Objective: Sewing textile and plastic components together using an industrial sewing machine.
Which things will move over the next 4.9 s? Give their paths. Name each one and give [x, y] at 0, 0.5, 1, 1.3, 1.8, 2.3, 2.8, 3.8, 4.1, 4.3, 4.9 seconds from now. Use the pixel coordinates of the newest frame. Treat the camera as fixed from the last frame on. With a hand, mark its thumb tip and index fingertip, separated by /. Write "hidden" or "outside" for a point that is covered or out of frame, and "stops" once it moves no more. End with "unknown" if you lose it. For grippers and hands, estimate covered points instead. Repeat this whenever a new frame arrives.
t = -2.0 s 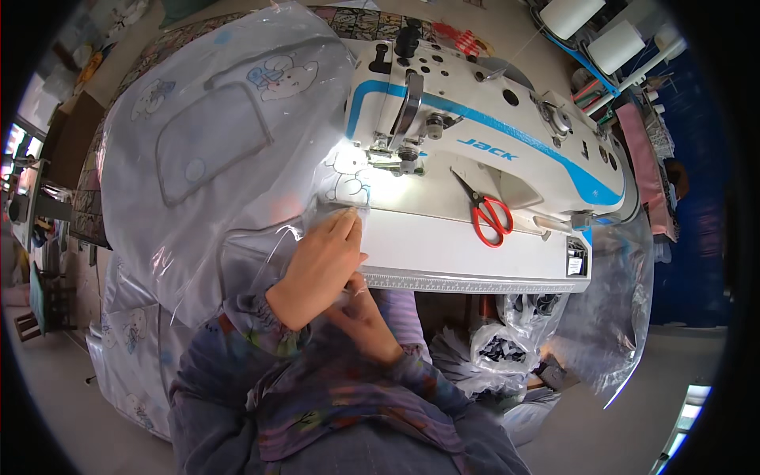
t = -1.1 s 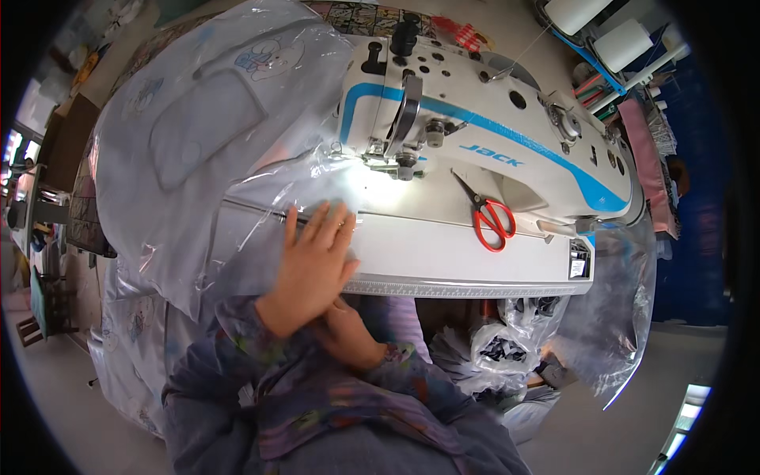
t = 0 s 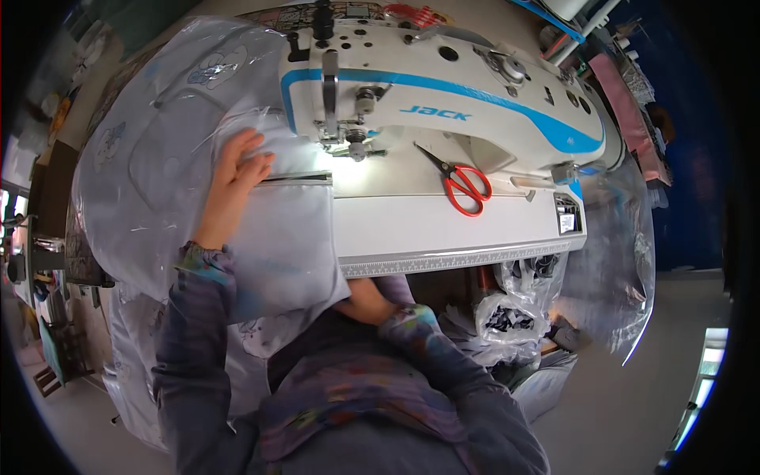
grey printed fabric cover with clear plastic panel: [226, 202] [203, 217] [195, 224] [198, 225] [211, 195] [211, 195] [211, 195] [213, 206] [204, 204] [204, 194] [219, 201]
light grey fabric strip: hidden hidden hidden [485, 356] [502, 344] [451, 303] [431, 289] [484, 180] [379, 177] [309, 180] [309, 176]
left hand: [259, 163]/[262, 141] [262, 190]/[266, 165] [244, 178]/[244, 159] [251, 180]/[251, 162] [414, 318]/[409, 317] [435, 270]/[414, 285] [388, 218]/[383, 227] [291, 278]/[303, 245] [299, 183]/[306, 169] [307, 185]/[311, 162] [303, 210]/[313, 195]
right hand: [322, 305]/[319, 283] [415, 319]/[407, 317] [475, 343]/[471, 352] [481, 355]/[474, 357] [433, 337]/[433, 331] [465, 307]/[465, 316] [448, 255]/[434, 232] [535, 217]/[531, 222] [267, 244]/[255, 228] [273, 207]/[267, 191] [331, 181]/[340, 185]

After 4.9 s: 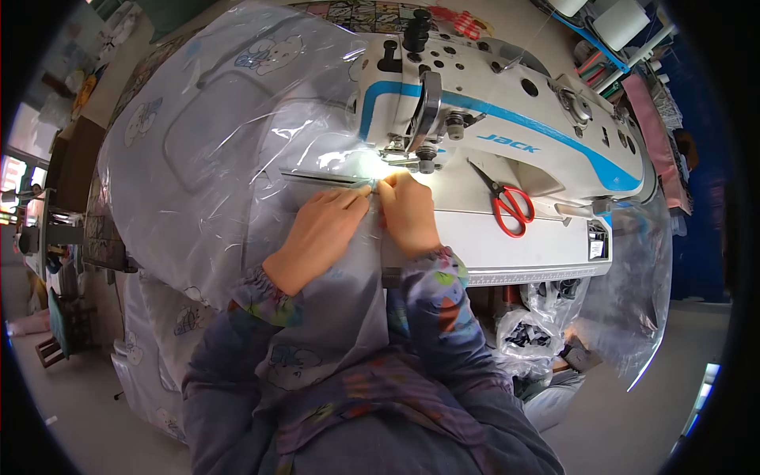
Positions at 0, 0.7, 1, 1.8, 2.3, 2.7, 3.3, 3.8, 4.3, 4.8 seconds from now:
grey printed fabric cover with clear plastic panel: [259, 196] [260, 195] [263, 196] [264, 183] [264, 187] [258, 199] [257, 219] [257, 262] [271, 238] [272, 217]
light grey fabric strip: [372, 186] [375, 187] [377, 180] [373, 162] [304, 198] stops
left hand: [355, 217]/[367, 203] [350, 211]/[378, 190] [358, 215]/[380, 190] [360, 192]/[378, 172] [348, 276]/[360, 262] [277, 296]/[275, 278] [244, 295]/[240, 273] [169, 310]/[153, 293] [148, 313]/[142, 303] [306, 271]/[324, 241]
right hand: [381, 188]/[388, 192] [368, 229]/[371, 189] [375, 232]/[381, 182] [436, 160]/[434, 167] [386, 301]/[389, 306] [293, 359]/[290, 345] [359, 410]/[340, 391] [489, 355]/[474, 333] [484, 281]/[487, 250] [402, 307]/[392, 291]

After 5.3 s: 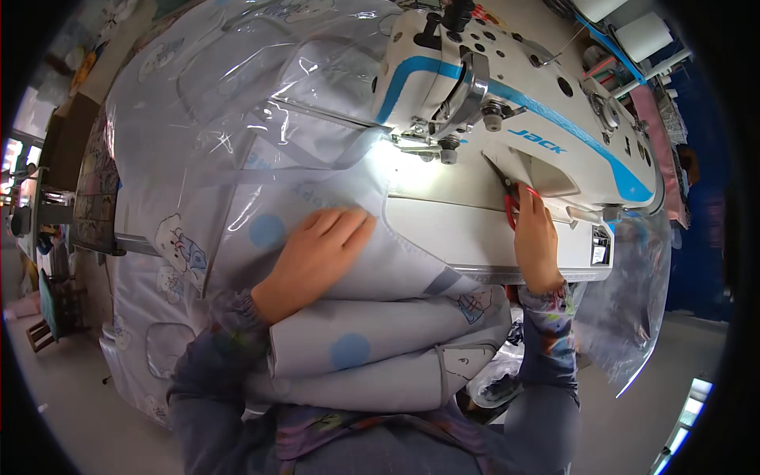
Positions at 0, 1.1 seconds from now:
grey printed fabric cover with clear plastic panel: [273, 202] [258, 217]
red-handled scissors: [512, 194] [406, 229]
left hand: [347, 245]/[365, 222] [364, 262]/[382, 246]
right hand: [521, 214]/[522, 187] [405, 252]/[393, 237]

